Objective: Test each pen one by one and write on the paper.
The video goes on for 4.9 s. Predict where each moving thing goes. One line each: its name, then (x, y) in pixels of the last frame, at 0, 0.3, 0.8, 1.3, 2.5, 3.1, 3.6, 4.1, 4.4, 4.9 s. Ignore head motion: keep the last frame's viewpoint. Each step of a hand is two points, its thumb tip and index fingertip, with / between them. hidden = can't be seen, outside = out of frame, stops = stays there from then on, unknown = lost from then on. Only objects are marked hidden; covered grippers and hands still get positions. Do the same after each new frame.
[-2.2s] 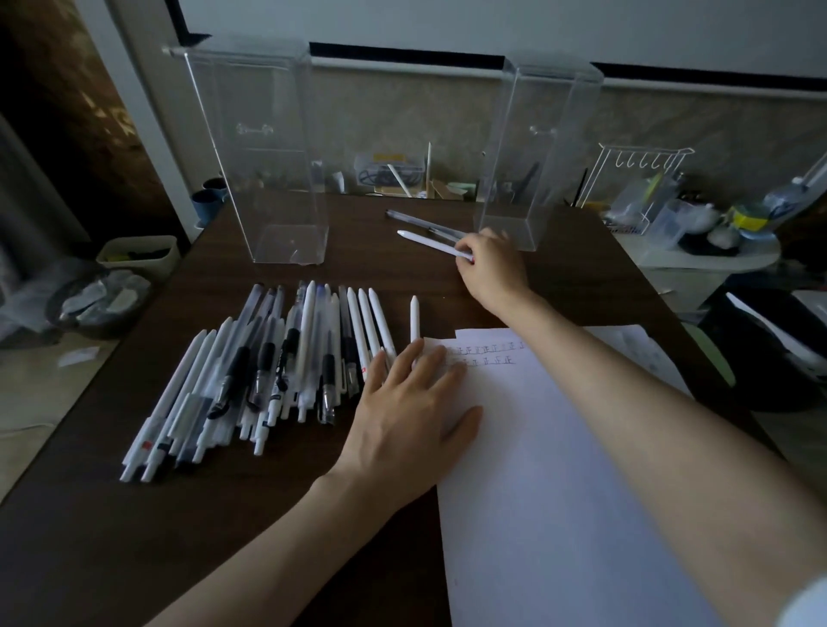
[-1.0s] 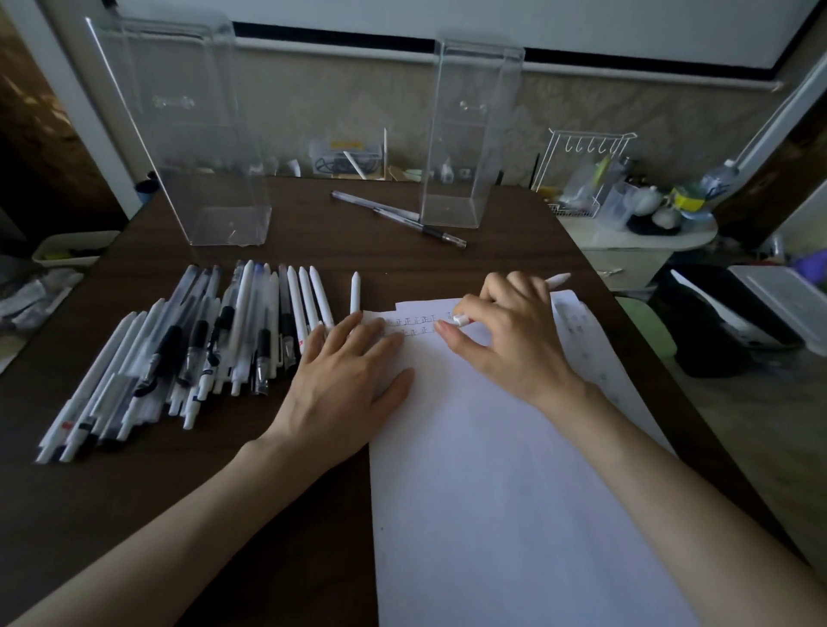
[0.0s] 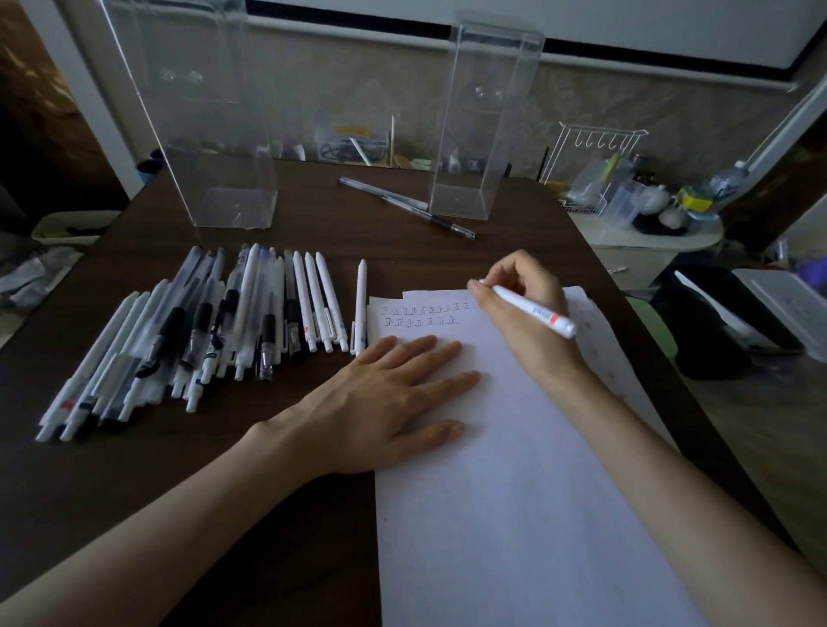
white retractable pen: (527, 308) (524, 265) (517, 270) (517, 273) (721, 449) outside hidden hidden hidden hidden
clear pen with black grip: (428, 216) (428, 216) (428, 216) (428, 216) (428, 216) (428, 216) (428, 216) (428, 216) (434, 222) (493, 275)
pen cap with black clip: (463, 231) (463, 231) (463, 231) (463, 231) (463, 231) (463, 231) (463, 231) (451, 254) (443, 271) (425, 306)
left hand: (459, 422)/(484, 364) (460, 421)/(477, 367) (457, 420)/(475, 366) (457, 419)/(478, 364) (759, 626)/(742, 451) outside (575, 424)/(586, 395) (424, 383)/(423, 364) (423, 380)/(426, 363) (423, 354)/(404, 329)
right hand: (469, 282)/(485, 289) (472, 288)/(498, 291) (469, 292)/(488, 300) (467, 293)/(485, 302) (707, 411)/(711, 377) outside (642, 379)/(621, 379) (445, 253)/(436, 246) (454, 229)/(461, 224) (445, 302)/(443, 298)

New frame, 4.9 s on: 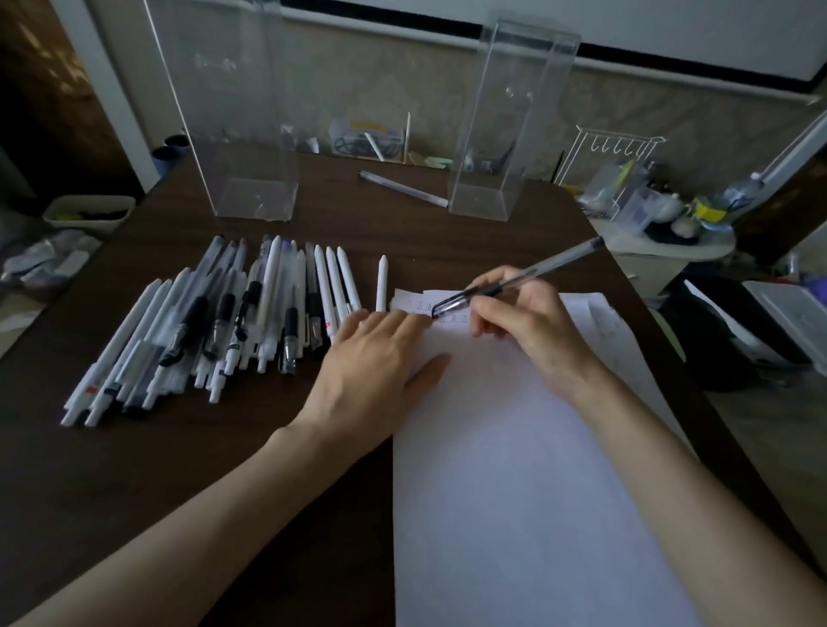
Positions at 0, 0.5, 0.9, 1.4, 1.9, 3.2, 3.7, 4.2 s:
clear pen with black grip: (518, 278) (486, 311) (488, 318) (491, 318) (560, 288) (559, 282) (556, 279) (550, 288)
pen cap with black clip: (450, 306) (420, 327) (428, 341) (437, 359) (446, 377) hidden (458, 371) (424, 323)
left hand: (447, 355)/(426, 328) (420, 334)/(419, 319) (452, 345)/(439, 353) (463, 348)/(446, 338) (486, 412)/(492, 361) (480, 408)/(478, 379) (453, 389)/(462, 356) (430, 333)/(427, 319)
right hand: (470, 303)/(468, 299) (473, 310)/(478, 313) (450, 330)/(455, 339) (465, 315)/(440, 321) (487, 284)/(504, 297) (503, 291)/(520, 305) (504, 291)/(525, 306) (512, 257)/(494, 298)

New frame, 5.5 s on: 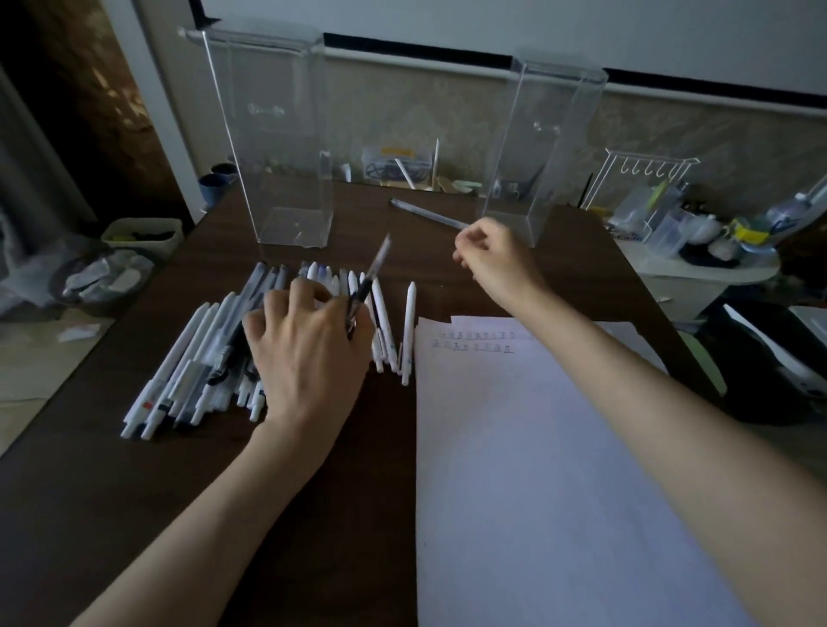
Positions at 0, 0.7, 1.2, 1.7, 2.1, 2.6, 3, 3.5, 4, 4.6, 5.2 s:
clear pen with black grip: (367, 284) (355, 301) stops
pen cap with black clip: (351, 321) hidden hidden (351, 340) stops
translucent pen with black end: (430, 215) (414, 227) (575, 308) (551, 375) (561, 374) (592, 318) (582, 325) (585, 320) (581, 323) (591, 336) (556, 348)
clear pen cap: hidden hidden (520, 338) (486, 380) (494, 386) (486, 383) (481, 381) (474, 379) (473, 380) (462, 366) (487, 380)
left hand: (355, 314)/(338, 317) (416, 359)/(403, 343) (465, 364)/(435, 336) (490, 384)/(472, 382) (505, 392)/(475, 386) (520, 442)/(521, 393) (514, 429)/(504, 382) (507, 421)/(496, 377) (506, 422)/(498, 379) (480, 372)/(460, 360) (498, 390)/(485, 376)
right hand: (456, 232)/(454, 242) (439, 231)/(439, 218) (520, 326)/(519, 335) (505, 376)/(492, 377) (506, 375)/(497, 385) (524, 326)/(546, 333) (513, 320)/(535, 339) (523, 325)/(544, 339) (517, 327)/(545, 341) (535, 306)/(537, 347) (496, 325)/(528, 362)

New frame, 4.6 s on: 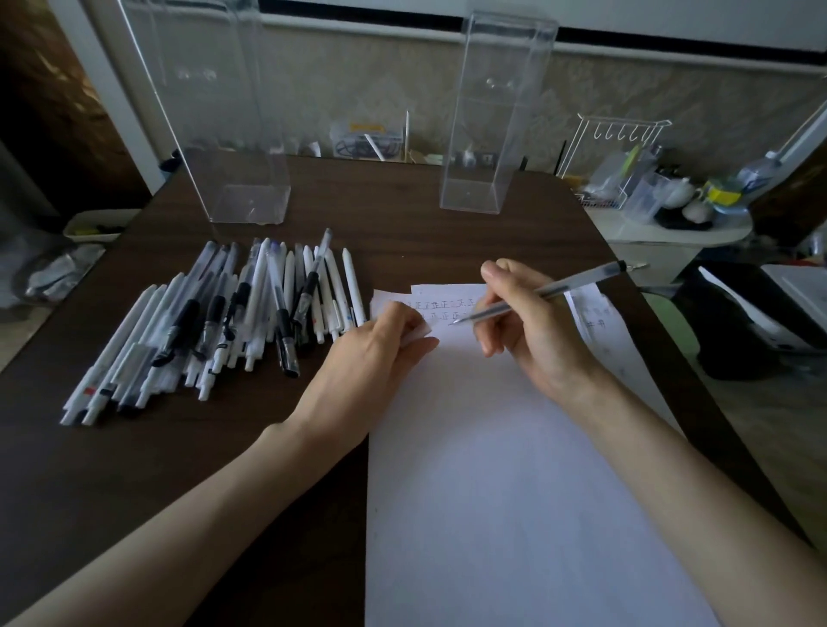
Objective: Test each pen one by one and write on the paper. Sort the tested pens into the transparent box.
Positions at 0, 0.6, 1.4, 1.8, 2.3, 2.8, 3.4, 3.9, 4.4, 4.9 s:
clear pen with black grip: (311, 277) (311, 277) (311, 277) (311, 266) (321, 282) (331, 300) hidden hidden hidden hidden
translucent pen with black end: (540, 292) (505, 306) (378, 339) (391, 342) (407, 345) (425, 349) (425, 349) hidden hidden hidden
clear pen cap: (416, 332) (438, 343) (366, 291) (380, 298) (397, 308) (415, 317) (415, 317) hidden hidden hidden
pile of white and clear pens: (217, 323) (217, 323) (214, 323) (244, 315) (252, 336) (253, 338) (253, 338) (277, 332) (313, 365) (317, 371)
stack of white paper: (519, 455) (519, 455) (519, 455) (519, 455) (519, 455) (575, 458) (560, 395) (529, 327) stops
left hand: (434, 336)/(415, 326) (447, 351)/(437, 339) (304, 285)/(298, 252) (246, 285)/(216, 245) (275, 315)/(250, 267) (511, 498)/(501, 431) (436, 338)/(426, 287) (245, 316)/(204, 282) (287, 344)/(268, 295) (228, 184)/(190, 149)
right hand: (484, 266)/(490, 307) (446, 287)/(480, 323) (409, 312)/(367, 286) (282, 304)/(301, 260) (309, 340)/(329, 282) (522, 364)/(523, 317) (487, 298)/(490, 259) (313, 291)/(340, 274) (332, 340)/(350, 321) (247, 125)/(288, 115)

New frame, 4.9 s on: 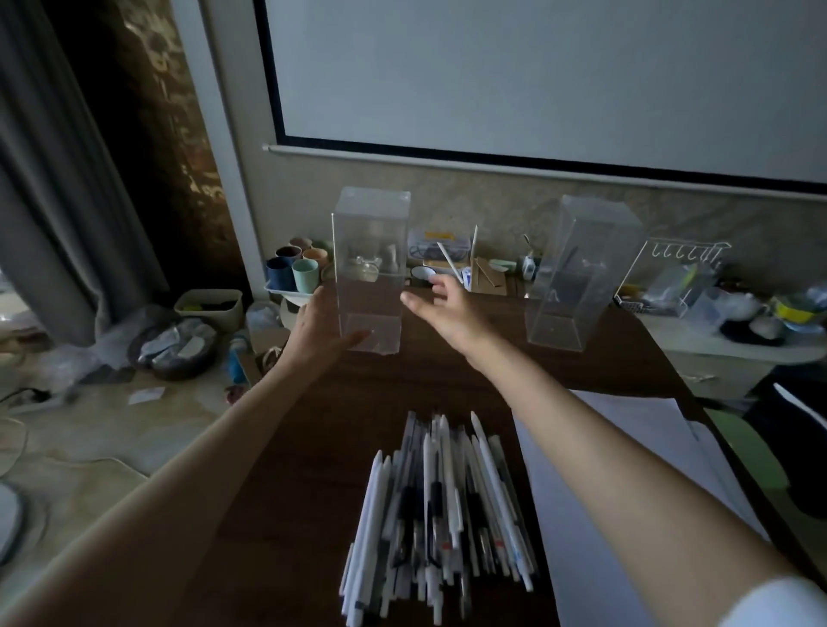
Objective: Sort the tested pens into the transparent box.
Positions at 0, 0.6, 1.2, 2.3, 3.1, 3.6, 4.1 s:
transparent lidded box: (371, 271) (385, 291) (398, 308) stops
transparent lidded box: (580, 274) (580, 274) (580, 274) (581, 274) (542, 308) (544, 308) (553, 309)
left hand: (374, 333)/(340, 296) (397, 331)/(363, 282) (406, 350)/(362, 291) (421, 313)/(371, 273) (419, 306)/(360, 275) (542, 363)/(492, 293) (544, 345)/(514, 274)
right hand: (400, 296)/(421, 279) (398, 298)/(422, 277) (413, 216)/(457, 168) (583, 270)/(640, 251) (540, 311)/(569, 277) (556, 324)/(578, 288) (586, 271)/(628, 221)

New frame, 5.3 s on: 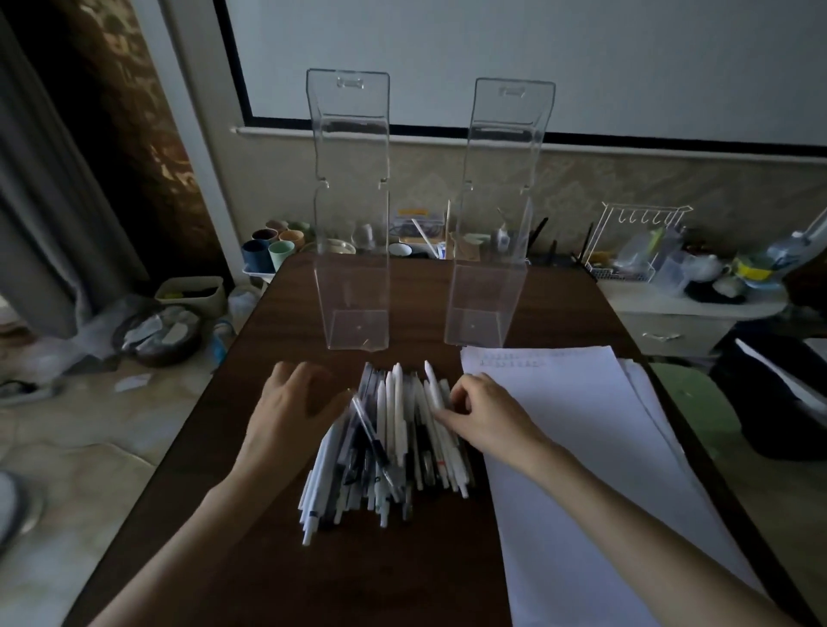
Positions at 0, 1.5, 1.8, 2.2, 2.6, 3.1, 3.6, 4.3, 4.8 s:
small bunch of white pens: hidden (366, 209) (358, 297) stops
small bunch of white pens: hidden (306, 392) (283, 198) (345, 286) stops
white retractable pen: hidden (331, 462) (331, 462) (331, 462) (331, 462) (333, 466) (328, 342) (331, 293) (331, 293)
pair of white pens: hidden (394, 427) (394, 427) (394, 427) (395, 428) (409, 415) (421, 343) (347, 292) (347, 292)
left hand: (348, 396)/(331, 377) (317, 355)/(299, 381) (273, 169)/(281, 194) (329, 228)/(317, 216) (369, 406)/(330, 415) (362, 415)/(334, 442) (323, 313)/(326, 326) (306, 286)/(305, 282) (398, 419)/(339, 413)
right hand: (433, 409)/(453, 408) (355, 190)/(371, 219) (380, 226)/(386, 246) (416, 294)/(415, 302) (366, 396)/(407, 393) (398, 397)/(422, 406) (416, 319)/(415, 335) (372, 245)/(386, 235) (401, 403)/(447, 419)

